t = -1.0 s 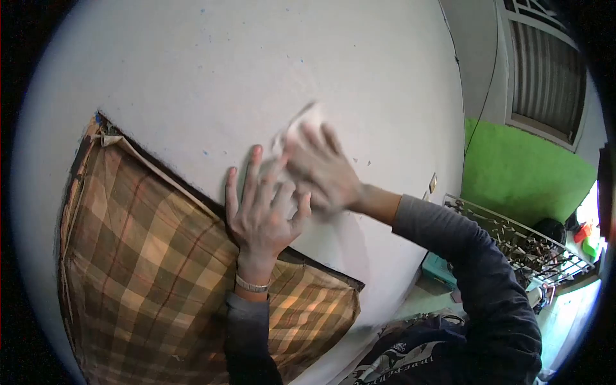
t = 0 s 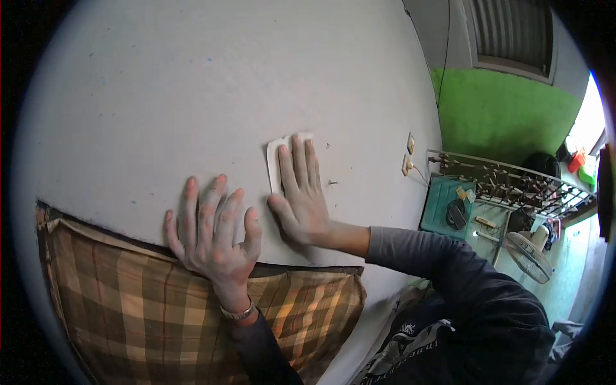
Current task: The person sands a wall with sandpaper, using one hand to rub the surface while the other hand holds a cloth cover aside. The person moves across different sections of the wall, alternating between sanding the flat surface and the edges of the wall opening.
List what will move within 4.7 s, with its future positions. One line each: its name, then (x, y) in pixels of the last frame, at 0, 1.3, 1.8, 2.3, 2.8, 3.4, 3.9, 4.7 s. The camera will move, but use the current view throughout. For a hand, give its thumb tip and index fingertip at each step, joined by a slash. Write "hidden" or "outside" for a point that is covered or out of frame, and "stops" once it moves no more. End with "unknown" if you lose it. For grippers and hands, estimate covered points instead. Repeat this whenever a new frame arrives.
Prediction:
white sandpaper sheet: (289, 162) (276, 108) (222, 116) (272, 23) (258, 117) (326, 102) (347, 97) (335, 139)
left hand: (248, 201)/(238, 193) (246, 199)/(242, 194) (240, 204)/(239, 199) (248, 201)/(246, 203) (247, 201)/(247, 202) (250, 205)/(246, 204) (267, 237)/(260, 231) (275, 238)/(269, 238)
right hand: (276, 176)/(295, 134) (270, 170)/(257, 131) (247, 122)/(232, 80) (248, 84)/(232, 53) (275, 127)/(255, 97) (327, 126)/(318, 100) (341, 127)/(331, 105) (338, 150)/(329, 125)

